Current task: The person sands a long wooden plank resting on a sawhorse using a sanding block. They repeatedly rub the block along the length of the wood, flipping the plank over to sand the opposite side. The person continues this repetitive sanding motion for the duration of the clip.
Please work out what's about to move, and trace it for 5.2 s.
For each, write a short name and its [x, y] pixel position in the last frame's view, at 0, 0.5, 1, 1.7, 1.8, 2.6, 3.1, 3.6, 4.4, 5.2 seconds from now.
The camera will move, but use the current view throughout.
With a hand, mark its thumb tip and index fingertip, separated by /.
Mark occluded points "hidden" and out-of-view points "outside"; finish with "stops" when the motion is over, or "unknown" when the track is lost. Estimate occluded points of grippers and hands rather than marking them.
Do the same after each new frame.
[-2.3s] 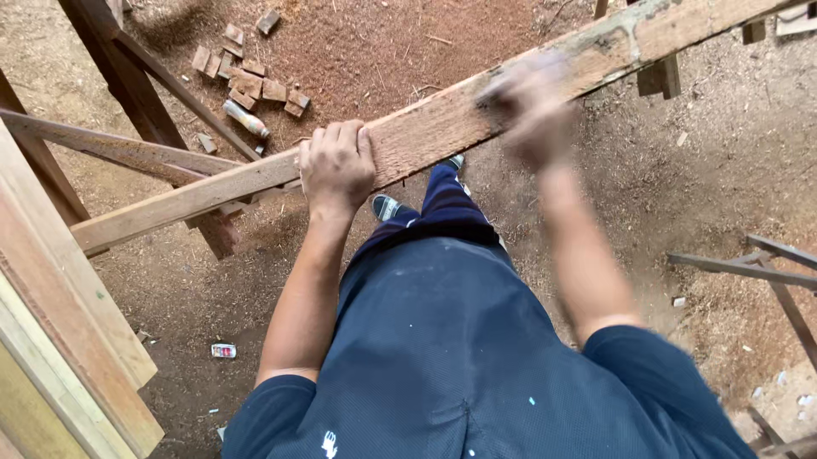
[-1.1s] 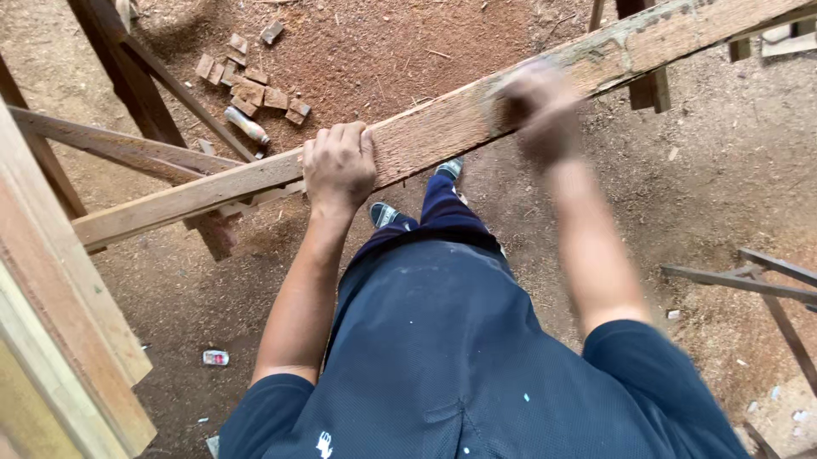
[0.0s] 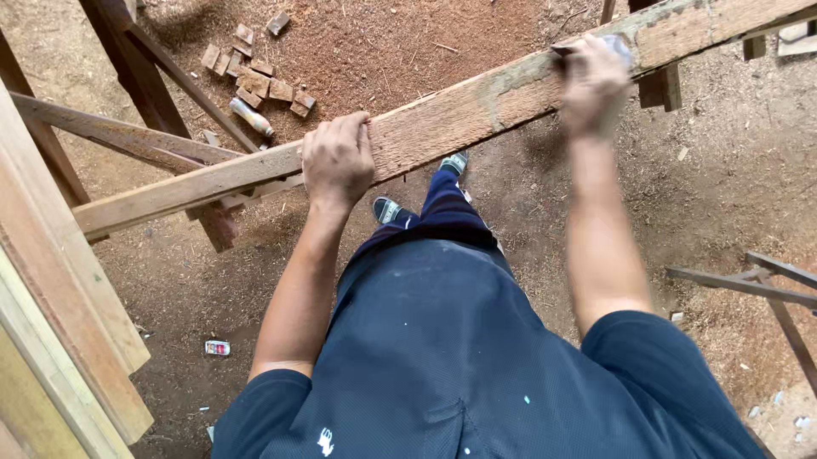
grey sandpaper block: [600, 50] [605, 51] [620, 70] [492, 129] [494, 133] [495, 121] [452, 128] [447, 115] [576, 60] [606, 38]
right hand: [592, 40]/[571, 45] [565, 49]/[549, 50] [572, 65]/[558, 60] [486, 147]/[469, 144] [487, 139]/[473, 140] [481, 122]/[471, 126] [458, 127]/[453, 130] [446, 124]/[440, 129] [563, 34]/[547, 41] [579, 47]/[563, 54]

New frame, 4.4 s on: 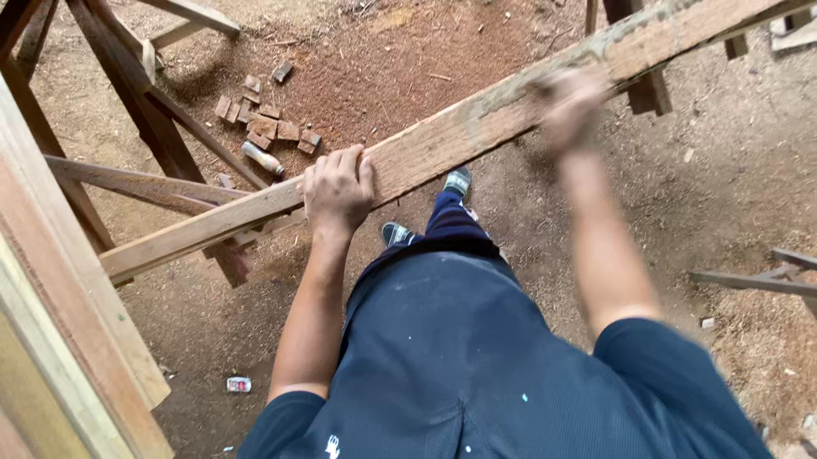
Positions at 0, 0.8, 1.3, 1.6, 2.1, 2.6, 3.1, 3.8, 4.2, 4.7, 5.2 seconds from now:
grey sandpaper block: [559, 84] [589, 59] [619, 59] [557, 62] [566, 60] [557, 66] [530, 64] [499, 75] [504, 98] [494, 69] [428, 102]
left hand: [366, 159]/[356, 148] [368, 155]/[352, 146] [519, 164]/[489, 79] [521, 143]/[482, 74] [518, 138]/[481, 75] [515, 133]/[473, 72] [512, 138]/[490, 74] [529, 144]/[512, 91] [492, 139]/[499, 110] [492, 103]/[492, 81] [422, 109]/[397, 107]
right hand: [543, 62]/[529, 69] [564, 70]/[549, 77] [579, 74]/[569, 79] [563, 87]/[542, 86] [563, 68]/[544, 82] [603, 46]/[597, 56] [547, 64]/[545, 68] [519, 131]/[496, 112] [552, 84]/[543, 31] [513, 47]/[510, 34] [485, 45]/[479, 28]

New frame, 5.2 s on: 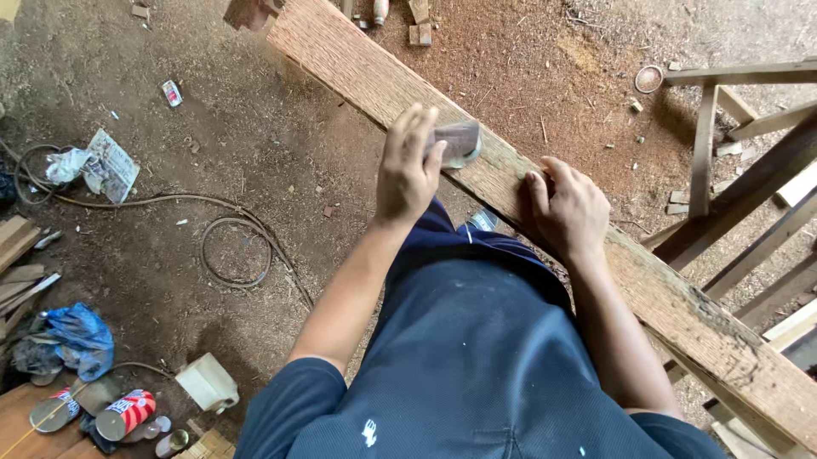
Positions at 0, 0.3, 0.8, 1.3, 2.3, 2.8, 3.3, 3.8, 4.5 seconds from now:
grey sandpaper block: [453, 143] [471, 135] [478, 133] [374, 77] [488, 163] [461, 129] [420, 107] [393, 82] [429, 115]
left hand: [445, 139]/[434, 113] [474, 172]/[473, 133] [488, 160]/[487, 125] [391, 90]/[395, 94] [475, 143]/[479, 145] [434, 113]/[442, 118] [406, 90]/[415, 96] [390, 75]/[401, 79] [374, 88]/[391, 92]
right hand: [531, 172]/[547, 158] [530, 161]/[543, 148] [517, 180]/[543, 138] [493, 215]/[514, 151] [489, 212]/[513, 143] [479, 199]/[504, 129] [488, 217]/[521, 143] [488, 218]/[514, 147] [485, 219]/[496, 162]

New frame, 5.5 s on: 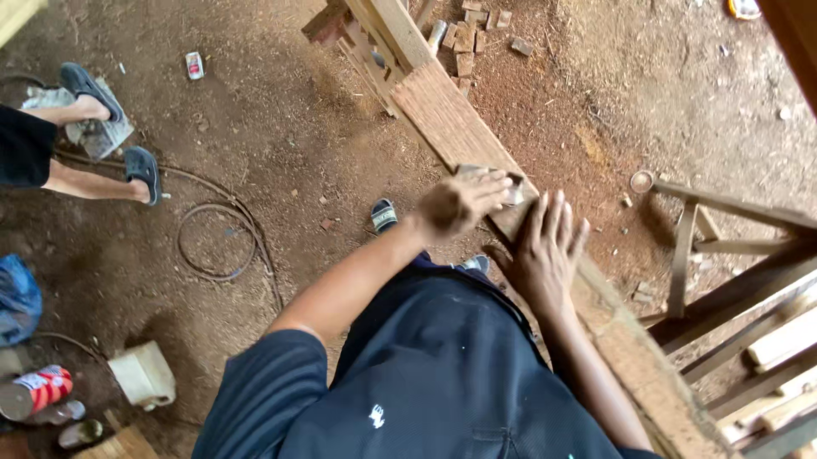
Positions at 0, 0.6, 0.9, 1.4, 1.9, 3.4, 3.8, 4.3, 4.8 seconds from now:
grey sandpaper block: [498, 185] [425, 97] [446, 87] [453, 90] [455, 106] [438, 65] [456, 84] [461, 60] [488, 146]
left hand: [493, 168]/[498, 167] [419, 115]/[424, 113] [435, 118]/[440, 114] [448, 106]/[450, 95] [454, 128]/[457, 117] [433, 82]/[437, 76] [451, 93]/[453, 88] [454, 50]/[455, 48] [478, 101]/[483, 95]
right hand: [488, 245]/[552, 196] [472, 234]/[535, 182] [483, 232]/[539, 176] [495, 228]/[551, 176] [497, 222]/[559, 169] [498, 221]/[554, 169] [497, 220]/[553, 168] [497, 220]/[556, 166] [494, 216]/[554, 160]

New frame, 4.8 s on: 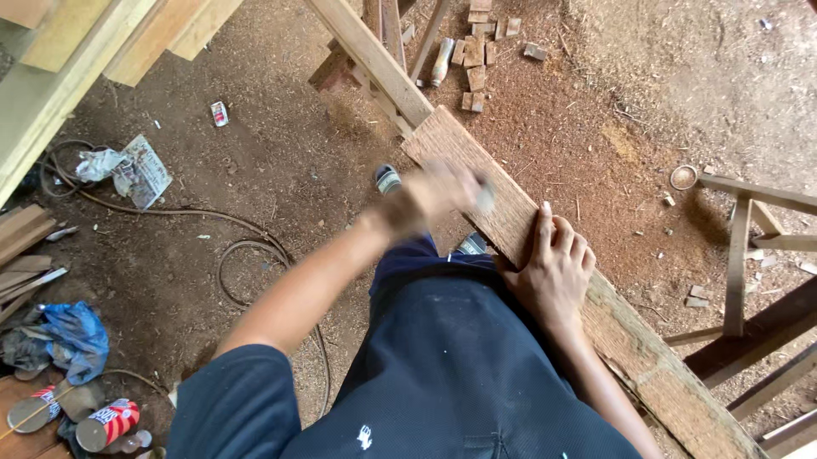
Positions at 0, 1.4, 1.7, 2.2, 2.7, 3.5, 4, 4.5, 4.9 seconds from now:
grey sandpaper block: [479, 195] [502, 173] [463, 122] [469, 133] [527, 194] [493, 187] [497, 157] [472, 131] [493, 161]
left hand: [465, 152]/[470, 145] [494, 175]/[487, 190] [476, 142]/[476, 148] [476, 144]/[476, 150] [514, 185]/[512, 188] [488, 196]/[489, 194] [502, 190]/[505, 195] [469, 127]/[469, 140] [483, 158]/[481, 167]
right hand: [495, 261]/[554, 203] [501, 251]/[563, 195] [500, 250]/[563, 194] [499, 249]/[558, 192] [499, 246]/[561, 192] [495, 234]/[556, 177] stops

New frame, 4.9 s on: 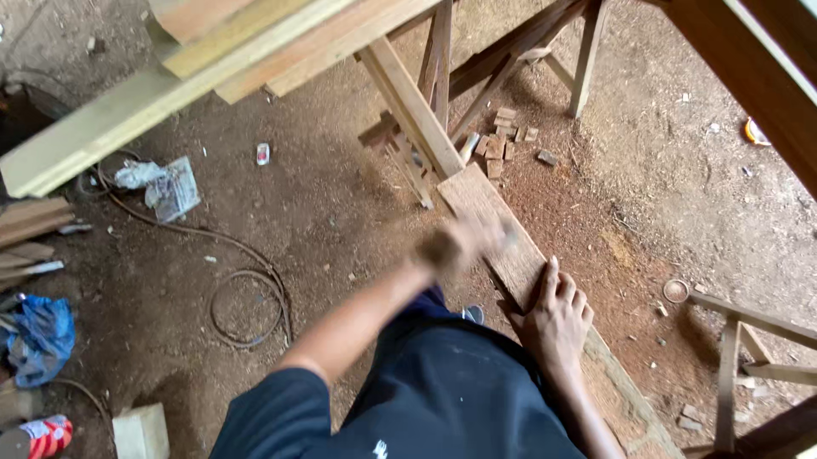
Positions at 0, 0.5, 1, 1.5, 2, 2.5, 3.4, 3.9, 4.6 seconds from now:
grey sandpaper block: [504, 235] [479, 186] [527, 260] [521, 247] [471, 172] [503, 218] [524, 248] [519, 250] [538, 285]
left hand: [496, 231]/[493, 238] [478, 183]/[477, 190] [509, 239]/[506, 241] [505, 226]/[504, 225] [471, 172]/[469, 172] [490, 209]/[492, 209] [521, 265]/[536, 264] [509, 252]/[511, 259] [526, 303]/[532, 294]
right hand: [499, 305]/[560, 260] [498, 307]/[564, 262] [498, 296]/[571, 254] [497, 298]/[575, 255] [494, 303]/[572, 258] [495, 301]/[576, 258] [496, 304]/[579, 264] [512, 289]/[568, 255] [536, 296]/[574, 262]

